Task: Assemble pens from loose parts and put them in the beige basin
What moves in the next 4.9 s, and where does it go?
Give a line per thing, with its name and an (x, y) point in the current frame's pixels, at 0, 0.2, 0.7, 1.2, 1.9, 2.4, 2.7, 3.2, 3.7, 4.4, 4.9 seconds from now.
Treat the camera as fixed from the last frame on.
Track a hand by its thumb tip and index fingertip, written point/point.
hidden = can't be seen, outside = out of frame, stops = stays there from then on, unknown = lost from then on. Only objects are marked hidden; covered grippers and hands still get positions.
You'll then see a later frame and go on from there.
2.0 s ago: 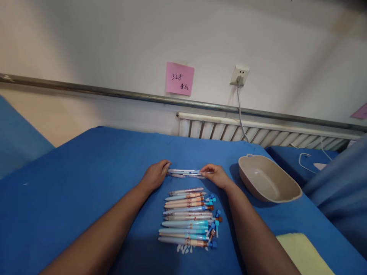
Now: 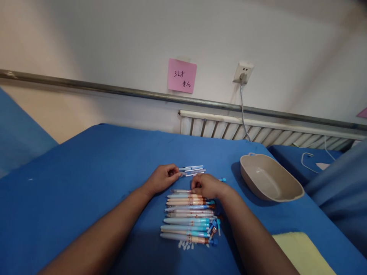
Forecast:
white pen with pink print: (185, 191) (185, 191) (188, 176) (188, 176) (192, 174) (195, 174) (192, 175) (196, 175) (196, 175) (196, 175) hidden
pen with pale blue grip: (185, 196) (185, 196) (185, 196) (185, 196) (185, 196) (185, 196) (185, 196) (185, 196) (185, 196) (183, 198) (185, 188)
left hand: (182, 174)/(179, 177) (182, 174)/(180, 177) (183, 174)/(183, 177) (184, 176)/(185, 165) (182, 175)/(182, 175) (176, 173)/(176, 173) (183, 177)/(184, 175) (184, 178)/(185, 177) (181, 183)/(180, 180) (176, 178)/(175, 174) (181, 184)/(180, 189)
right hand: (194, 192)/(194, 191) (192, 194)/(192, 192) (192, 178)/(194, 180) (193, 179)/(195, 179) (202, 174)/(203, 175) (205, 176)/(207, 176) (197, 179)/(198, 179) (212, 176)/(213, 175) (194, 180)/(195, 176) (188, 198)/(189, 196) (189, 185)/(192, 185)

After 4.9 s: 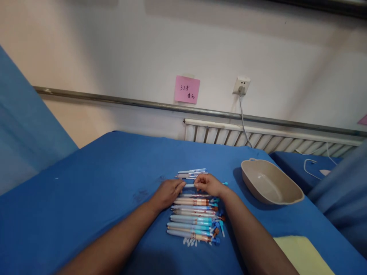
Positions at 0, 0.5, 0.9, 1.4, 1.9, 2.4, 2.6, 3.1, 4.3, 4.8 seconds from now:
pen with pale blue grip: (190, 186) (189, 184) (189, 185) (188, 179) (189, 176) (185, 175) (186, 178) (186, 183) (186, 180) (186, 180)
slim white patterned pen: hidden (200, 187) (200, 187) (200, 187) (200, 187) (195, 189) (194, 194) (195, 195) (189, 186) (188, 184)
left hand: (185, 185)/(185, 190) (185, 186)/(187, 179) (184, 187)/(185, 184) (179, 182)/(180, 182) (178, 181)/(180, 180) (178, 178)/(179, 177) (180, 181)/(182, 181) (184, 189)/(186, 186) (182, 187)/(185, 184) (183, 186)/(187, 180)
right hand: (193, 186)/(196, 186) (193, 186)/(197, 184) (194, 186)/(197, 184) (201, 177)/(202, 180) (208, 172)/(210, 177) (194, 180)/(197, 183) (197, 181)/(201, 184) (206, 182)/(202, 179) (195, 190)/(195, 188) (192, 187)/(194, 187)

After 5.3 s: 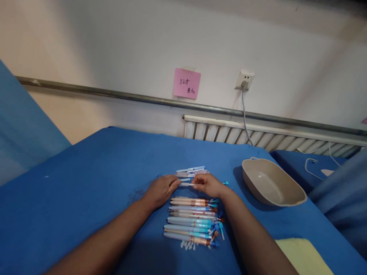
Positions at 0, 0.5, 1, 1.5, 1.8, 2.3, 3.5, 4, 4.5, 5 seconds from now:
peach pen with brown top: (190, 199) (190, 199) (190, 199) (190, 199) (190, 199) (190, 199) (192, 200) (187, 196) (185, 185) (188, 186)
left hand: (182, 183)/(182, 183) (181, 185)/(183, 174) (179, 179)/(175, 187) (180, 182)/(180, 182) (176, 183)/(177, 182) (172, 185)/(176, 183) (184, 199)/(185, 198) (183, 187)/(186, 190) (184, 187)/(184, 186) (181, 185)/(184, 176)
right hand: (193, 188)/(194, 187) (192, 187)/(194, 187) (198, 184)/(200, 184) (199, 177)/(202, 177) (192, 181)/(196, 182) (198, 183)/(197, 181) (190, 188)/(192, 187) (190, 198)/(191, 193) (192, 185)/(195, 185) (193, 185)/(195, 185)

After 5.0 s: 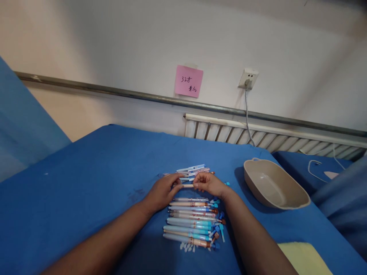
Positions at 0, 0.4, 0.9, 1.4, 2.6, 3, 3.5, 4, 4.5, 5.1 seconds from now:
slim translucent pen: (190, 199) (190, 199) (190, 199) (190, 199) (185, 199) (188, 189) (185, 186) (187, 185) (186, 184) (192, 180)
left hand: (181, 185)/(184, 176) (180, 181)/(184, 177) (181, 186)/(184, 185) (180, 187)/(182, 183) (181, 184)/(183, 184) (181, 185)/(185, 181) (185, 189)/(187, 177) (181, 184)/(186, 175) (183, 187)/(185, 177) (182, 186)/(186, 183)
right hand: (193, 186)/(196, 185) (194, 185)/(196, 185) (200, 184)/(203, 183) (206, 181)/(209, 180) (194, 201)/(192, 197) (194, 195)/(193, 195) (193, 188)/(196, 187) (194, 187)/(197, 186) (195, 186)/(198, 185) (204, 173)/(207, 176)

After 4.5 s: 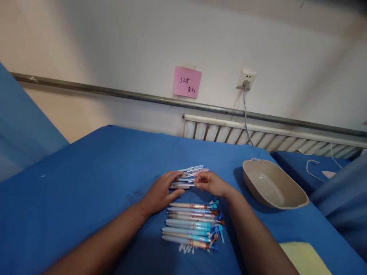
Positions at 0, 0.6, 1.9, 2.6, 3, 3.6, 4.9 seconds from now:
slim translucent pen: (185, 186) (190, 181) (190, 182) hidden hidden hidden hidden
peach pen with brown top: (189, 205) (189, 205) (189, 205) (185, 205) (185, 195) (183, 187) (187, 185)
left hand: (182, 189)/(184, 178) (181, 187)/(185, 184) (181, 188)/(184, 185) (179, 186)/(183, 185) (181, 189)/(183, 186) (183, 189)/(186, 179) (178, 184)/(183, 178)
right hand: (194, 187)/(197, 186) (203, 174)/(206, 177) (202, 181)/(201, 181) (193, 207)/(192, 202) (193, 197)/(190, 198) (191, 188)/(194, 189) (201, 177)/(205, 178)

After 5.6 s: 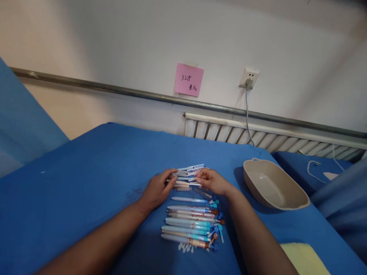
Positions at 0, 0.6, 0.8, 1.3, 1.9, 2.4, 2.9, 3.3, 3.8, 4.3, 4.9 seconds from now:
peach pen with brown top: (185, 183) (183, 193) stops
slim pale blue pen: (189, 199) (189, 199) (189, 199) (182, 202) (185, 196) (185, 186) (185, 186) (187, 184) (190, 182) (188, 184) (194, 183)
left hand: (176, 178)/(179, 172) (178, 182)/(181, 177) (180, 187)/(183, 184) (179, 187)/(183, 186) (179, 187)/(183, 186) (182, 188)/(185, 184) (180, 184)/(184, 176) (180, 184)/(184, 176) (180, 185)/(183, 182) (182, 187)/(185, 184) (179, 185)/(182, 180)
right hand: (195, 181)/(199, 181) (198, 182)/(201, 181) (198, 186)/(199, 185) (193, 208)/(191, 203) (197, 200)/(194, 197) (191, 186)/(193, 187) (192, 186)/(194, 185) (194, 184)/(197, 183) (207, 180)/(209, 180) (195, 182)/(197, 181) (205, 179)/(207, 177)

